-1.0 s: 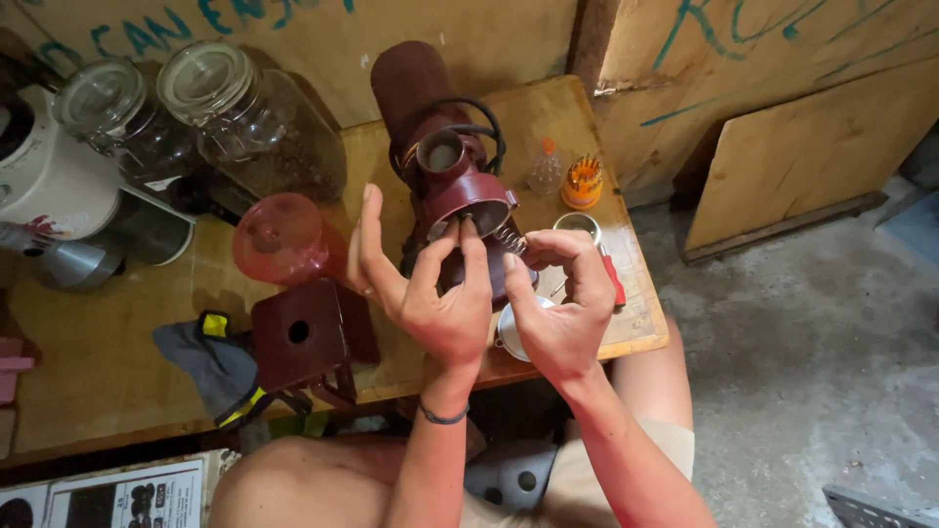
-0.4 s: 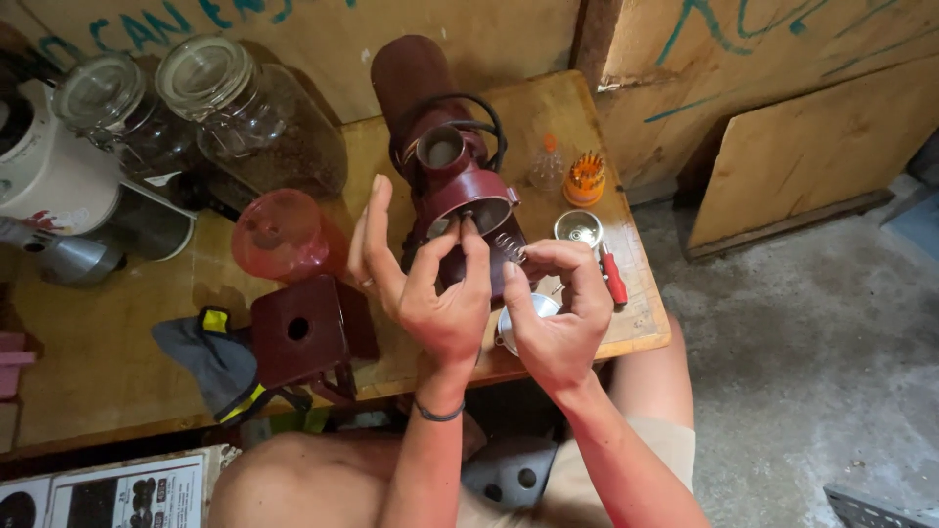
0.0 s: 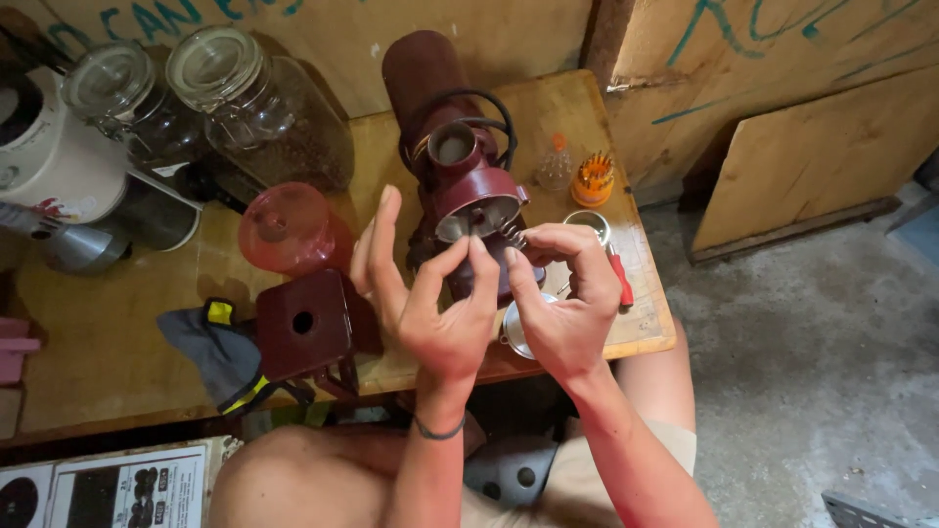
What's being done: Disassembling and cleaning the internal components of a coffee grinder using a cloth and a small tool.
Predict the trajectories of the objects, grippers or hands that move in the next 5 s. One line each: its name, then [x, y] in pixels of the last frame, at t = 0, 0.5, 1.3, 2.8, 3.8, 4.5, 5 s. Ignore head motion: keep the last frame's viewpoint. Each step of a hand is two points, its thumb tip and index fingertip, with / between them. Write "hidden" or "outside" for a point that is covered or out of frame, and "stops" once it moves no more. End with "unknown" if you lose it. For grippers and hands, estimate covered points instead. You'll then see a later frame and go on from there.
metal coil spring: [512, 232] [482, 224] [479, 220] [480, 220] [479, 217] [478, 216] hidden
small metal pin: [474, 232] [441, 265] [442, 264] [462, 231] hidden hidden hidden
left hand: [464, 234]/[468, 246] [434, 277]/[436, 285] [434, 279]/[434, 281] [467, 233]/[461, 235] [457, 240]/[464, 218] [457, 250]/[463, 209] [463, 260]/[465, 217]
right hand: [515, 250]/[531, 241] [482, 238]/[498, 232] [469, 220]/[483, 220] [498, 237]/[487, 206] [483, 230]/[483, 206] [478, 223]/[480, 204] [483, 221]/[485, 205]

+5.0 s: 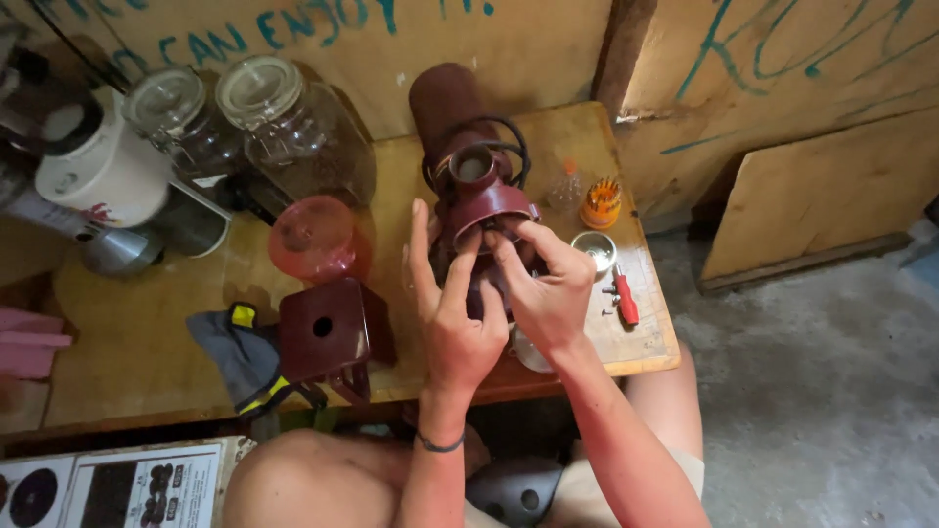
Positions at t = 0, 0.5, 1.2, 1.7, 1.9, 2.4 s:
left hand: [477, 268]/[481, 228] [482, 275]/[486, 232] [491, 281]/[483, 241] [453, 272]/[448, 284] [466, 278]/[464, 314] [500, 283]/[490, 301]
right hand: [496, 233]/[499, 218] [497, 234]/[500, 219] [504, 239]/[501, 224] [522, 274]/[539, 274] [600, 241]/[585, 275] [595, 276]/[613, 284]

